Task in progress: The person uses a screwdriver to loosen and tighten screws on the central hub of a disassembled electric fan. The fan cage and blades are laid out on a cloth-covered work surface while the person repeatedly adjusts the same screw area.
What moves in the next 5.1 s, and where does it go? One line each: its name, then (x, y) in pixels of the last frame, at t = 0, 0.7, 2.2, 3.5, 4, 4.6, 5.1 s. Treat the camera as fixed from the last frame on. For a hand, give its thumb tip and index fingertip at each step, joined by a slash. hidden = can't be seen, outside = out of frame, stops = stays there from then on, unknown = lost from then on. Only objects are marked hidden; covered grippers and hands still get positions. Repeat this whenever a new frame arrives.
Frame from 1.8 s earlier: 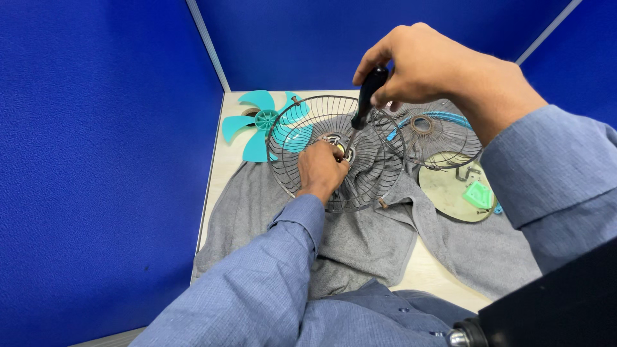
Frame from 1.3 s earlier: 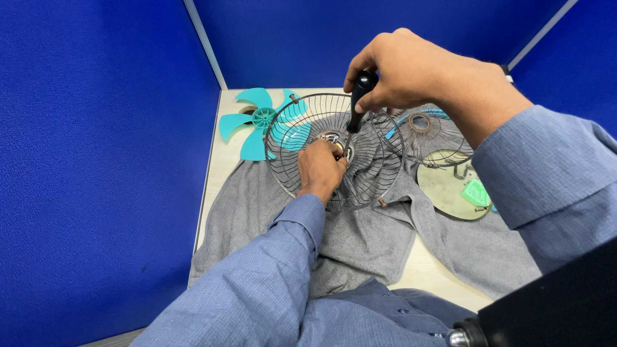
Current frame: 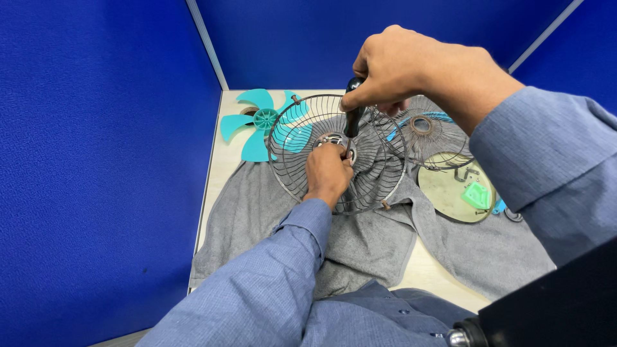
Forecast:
black-handled screwdriver: (353, 119) (365, 121) (369, 128) (361, 127) (361, 137) (361, 134) (357, 134)
right hand: (353, 107)/(373, 95) (361, 106)/(398, 104) (379, 128)/(377, 110) (375, 130)/(367, 112) (366, 124)/(385, 116) (360, 116)/(382, 110) (370, 131)/(360, 116)

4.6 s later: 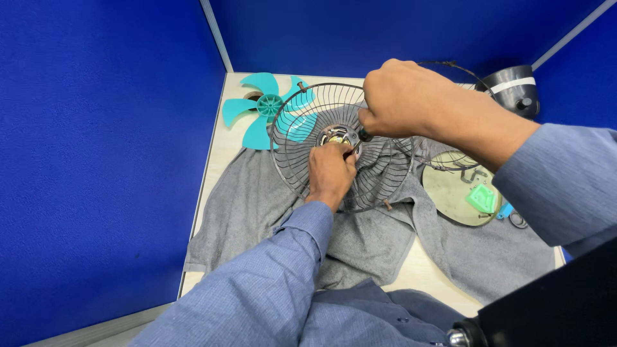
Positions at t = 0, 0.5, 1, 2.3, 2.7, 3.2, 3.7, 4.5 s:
right hand: (365, 115)/(388, 110) (375, 131)/(366, 114) (364, 124)/(387, 122) (370, 126)/(388, 123) (375, 143)/(373, 117) (372, 129)/(386, 118) (380, 138)/(370, 116) (362, 135)/(375, 124)

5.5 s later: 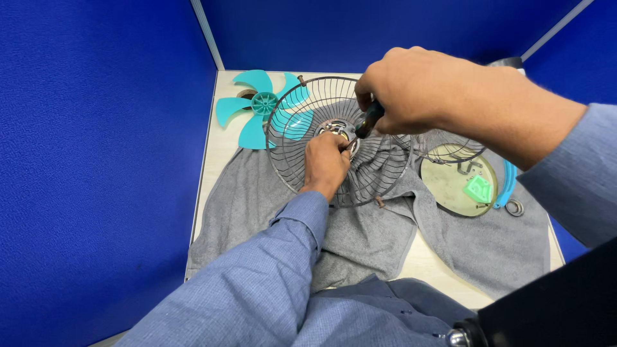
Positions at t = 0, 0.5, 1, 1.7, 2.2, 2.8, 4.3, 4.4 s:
black-handled screwdriver: (367, 123) (364, 131) (365, 112) (365, 114) (367, 115) (366, 111) (361, 112) (353, 109)
right hand: (380, 130)/(371, 100) (369, 112)/(393, 110) (383, 106)/(368, 87) (361, 114)/(398, 102) (368, 107)/(402, 85) (387, 106)/(377, 80) (352, 115)/(373, 84) (370, 107)/(353, 74)

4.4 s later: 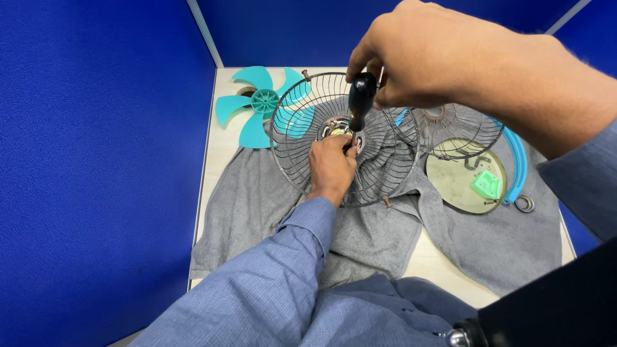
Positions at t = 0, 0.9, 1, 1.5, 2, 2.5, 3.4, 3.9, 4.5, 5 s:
black-handled screwdriver: (359, 112) (366, 121) (368, 119) (363, 112) (364, 108) (363, 118) (367, 113) (366, 108) (373, 114) (367, 120)
left hand: (356, 148)/(354, 140) (363, 146)/(355, 139) (371, 143)/(356, 129) (372, 124)/(360, 108) (372, 126)/(361, 104) (353, 150)/(350, 142) stops
right hand: (376, 109)/(358, 75) (355, 92)/(405, 111) (351, 90)/(407, 116) (372, 106)/(374, 83) (373, 107)/(371, 77) (344, 101)/(394, 109) (375, 108)/(383, 83) (378, 109)/(377, 80) (376, 121)/(375, 85) (354, 110)/(410, 114)

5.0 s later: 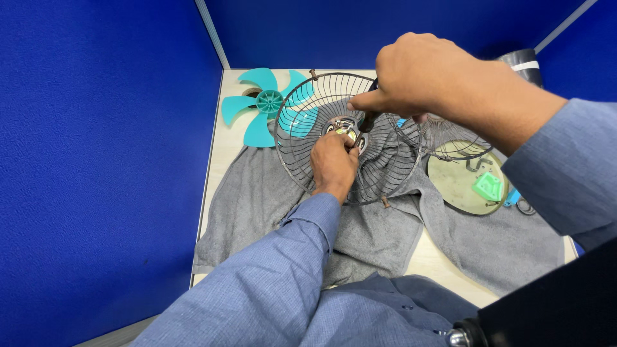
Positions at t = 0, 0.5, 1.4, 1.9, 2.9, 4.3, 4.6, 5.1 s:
right hand: (357, 107)/(413, 111) (356, 96)/(401, 105) (375, 112)/(379, 82) (362, 90)/(407, 112) (386, 102)/(383, 83) (380, 128)/(373, 100) (361, 95)/(407, 111) (382, 116)/(384, 92)

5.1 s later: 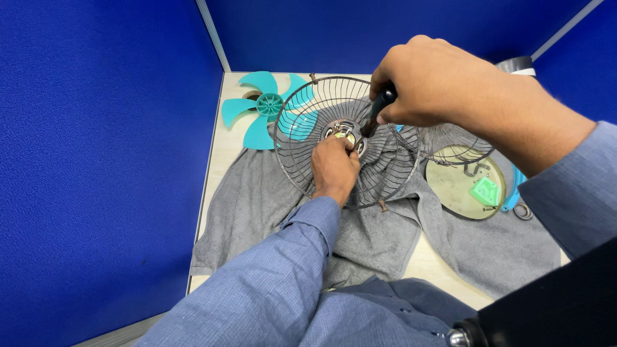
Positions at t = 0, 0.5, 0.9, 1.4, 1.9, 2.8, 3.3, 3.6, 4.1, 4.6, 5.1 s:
right hand: (382, 121)/(383, 97) (370, 117)/(398, 103) (374, 113)/(398, 97) (367, 116)/(376, 90) (349, 96)/(390, 106) (384, 113)/(383, 91) (360, 104)/(403, 99) (358, 116)/(382, 98) (369, 111)/(378, 91) (370, 110)/(387, 87) (360, 96)/(399, 92)

